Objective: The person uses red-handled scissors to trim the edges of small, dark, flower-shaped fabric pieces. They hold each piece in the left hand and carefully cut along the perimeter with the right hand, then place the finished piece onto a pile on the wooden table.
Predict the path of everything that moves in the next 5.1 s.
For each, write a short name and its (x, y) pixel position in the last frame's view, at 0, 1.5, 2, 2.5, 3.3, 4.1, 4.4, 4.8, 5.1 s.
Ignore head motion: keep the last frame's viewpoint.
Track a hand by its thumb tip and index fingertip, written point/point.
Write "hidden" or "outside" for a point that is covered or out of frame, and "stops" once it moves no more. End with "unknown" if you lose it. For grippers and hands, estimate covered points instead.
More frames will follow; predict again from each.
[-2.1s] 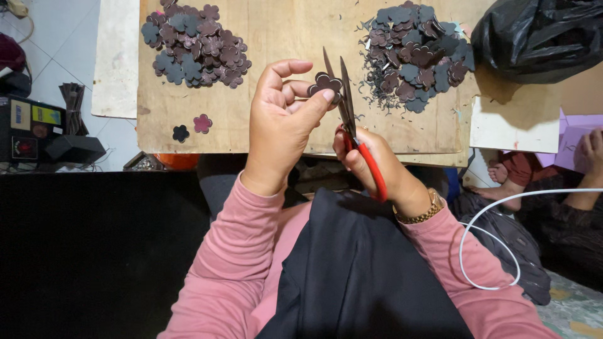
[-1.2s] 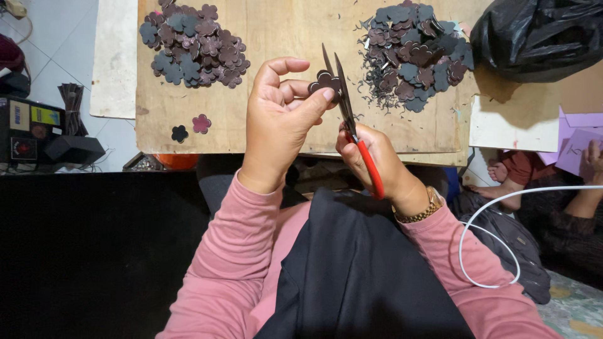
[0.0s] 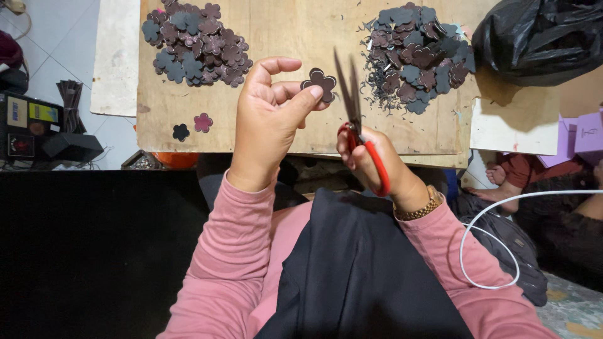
red-handled scissors: (356, 127) (434, 60) (429, 75) (435, 71) (392, 84) (365, 114) stops
dark brown fabric flower: (319, 85) hidden (361, 95) (366, 91) (344, 66) (348, 89) (350, 86) (348, 86) (343, 84)
left hand: (315, 90)/(298, 64) (392, 116)/(367, 97) unknown
right hand: (360, 151)/(341, 147) (374, 73)/(385, 71) (377, 88)/(387, 84) (382, 85)/(393, 78) (362, 111)/(362, 105) (360, 145)/(341, 123) (363, 137)/(344, 131) (367, 135)/(341, 123) (361, 130)/(352, 131)

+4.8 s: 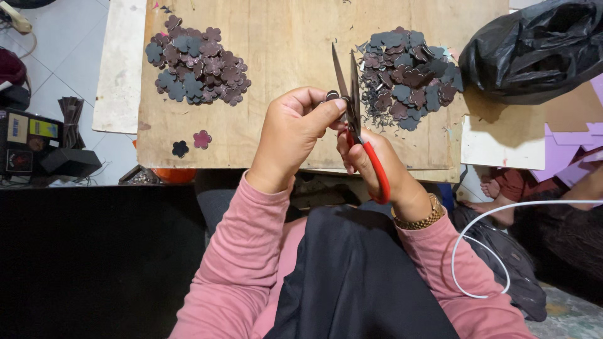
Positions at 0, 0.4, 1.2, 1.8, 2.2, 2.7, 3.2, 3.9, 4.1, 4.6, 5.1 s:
red-handled scissors: (356, 129) (353, 126) (359, 123) (359, 124) (358, 122) (359, 124) (357, 125) (361, 114) (353, 125) stops
dark brown fabric flower: (337, 105) (333, 103) (338, 90) (339, 92) (338, 88) (335, 88) (331, 87) (330, 87) (330, 97) (330, 97) (324, 89)
left hand: (338, 104)/(340, 106) (337, 100)/(337, 102) (340, 91)/(339, 86) (342, 92)/(338, 88) (342, 90)/(338, 82) (339, 94)/(328, 72) (334, 91)/(329, 81) (325, 89)/(327, 80) (329, 100)/(330, 92) (319, 95)/(328, 92) (280, 79)/(324, 70)
right hand: (357, 151)/(333, 138) (351, 145)/(344, 146) (359, 147)/(342, 147) (359, 145)/(335, 137) (360, 143)/(343, 144) (355, 144)/(347, 146) (350, 144)/(347, 146) (363, 123)/(343, 139) (356, 129)/(336, 146) (344, 140)/(326, 146) (351, 134)/(328, 142)

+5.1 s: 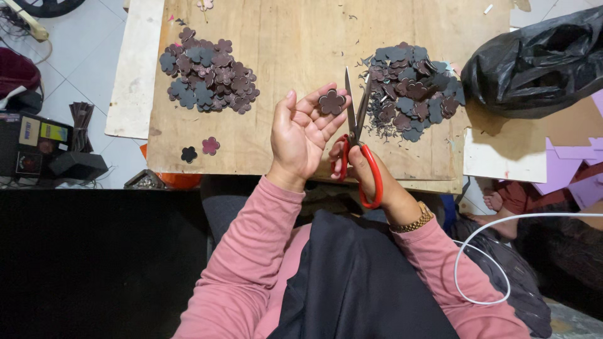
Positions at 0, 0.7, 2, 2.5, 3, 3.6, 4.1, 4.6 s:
red-handled scissors: (355, 140) (357, 143) (351, 151) (358, 139) (340, 135) (336, 139) (380, 151) (421, 145)
left hand: (290, 93)/(332, 85) (335, 108)/(334, 101) (266, 87)/(229, 70) (375, 141)/(379, 106) (378, 119)/(373, 106) (387, 122)/(378, 106) (395, 115)/(395, 112) (405, 122)/(410, 112)
right hand: (356, 146)/(334, 153) (352, 158)/(335, 148) (334, 166)/(341, 158) (362, 148)/(379, 125) (355, 133)/(359, 117) (351, 137)/(354, 114) (369, 167)/(387, 151) (399, 152)/(414, 145)

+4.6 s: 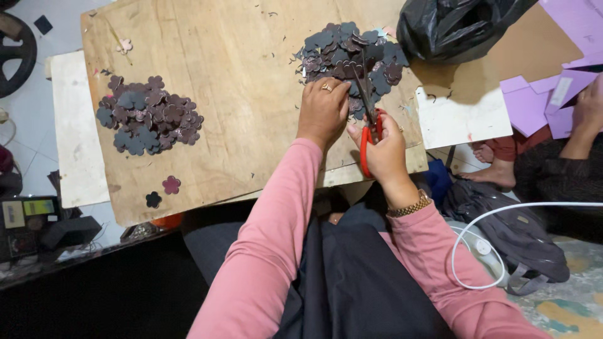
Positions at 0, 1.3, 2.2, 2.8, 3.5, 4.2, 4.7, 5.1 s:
red-handled scissors: (371, 115) (344, 95) (301, 142) (293, 146) (293, 146) (297, 150) stops
dark brown fabric flower: hidden (284, 99) (270, 103) (266, 111) (266, 114) stops
left hand: (348, 96)/(349, 84) (276, 106)/(274, 96) (264, 112)/(264, 105) (265, 119)/(258, 116) (265, 124)/(259, 119) (262, 125)/(263, 107) (258, 126)/(258, 118) (257, 125)/(256, 118)
right hand: (351, 129)/(365, 117) (311, 121)/(316, 111) (287, 166)/(282, 139) (285, 171)/(282, 164) (287, 170)/(290, 171) (297, 174)/(287, 172) (295, 181)/(288, 177) (295, 180)/(288, 174)

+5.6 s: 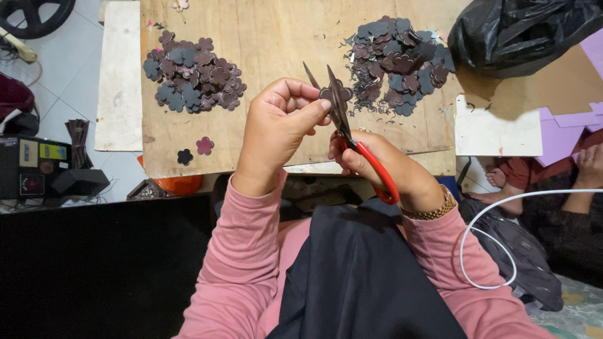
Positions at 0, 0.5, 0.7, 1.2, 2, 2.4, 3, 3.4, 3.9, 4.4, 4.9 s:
red-handled scissors: (346, 134) (345, 136) (345, 135) (344, 134) (343, 128) (345, 129) (350, 124) (350, 124) (351, 129) (347, 126) (353, 124)
left hand: (323, 102)/(317, 95) (322, 105)/(318, 98) (322, 104)/(318, 99) (319, 102)/(315, 97) (325, 101)/(321, 94) (321, 96)/(316, 92) (331, 101)/(327, 98) (332, 101)/(327, 98) (334, 107)/(326, 105) (332, 105)/(324, 105) (326, 105)/(318, 98)
right hand: (343, 156)/(334, 157) (344, 158)/(337, 161) (346, 158)/(341, 165) (346, 151)/(345, 164) (345, 146)/(334, 156) (347, 153)/(330, 150) (342, 142)/(336, 143) (340, 142)/(339, 144) (346, 157)/(331, 138) (341, 151)/(333, 139) (356, 144)/(332, 146)

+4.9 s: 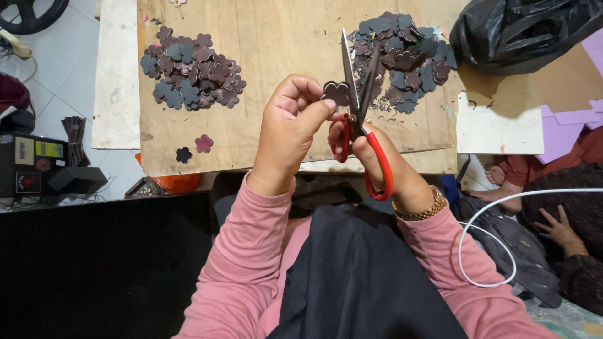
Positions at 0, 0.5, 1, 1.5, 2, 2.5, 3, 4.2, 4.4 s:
red-handled scissors: (357, 121) (348, 127) (350, 127) (350, 125) (352, 124) (342, 132) (342, 134) (380, 107) (390, 104)
dark brown fabric flower: (336, 94) (331, 88) (340, 91) (337, 92) (341, 87) (330, 93) (330, 101) (340, 100) (344, 110)
left hand: (329, 102)/(321, 94) (325, 93)/(320, 75) (332, 98)/(318, 74) (330, 98)/(314, 78) (334, 100)/(324, 85) (321, 101)/(315, 91) (322, 108)/(305, 95) (332, 108)/(323, 104) (339, 115)/(333, 110)
right hand: (360, 141)/(334, 143) (344, 149)/(331, 142) (344, 150)/(330, 137) (350, 146)/(337, 147) (352, 144)/(338, 151) (348, 155)/(329, 154) (351, 155)/(335, 160) (353, 125)/(346, 115) (354, 120)/(350, 117)

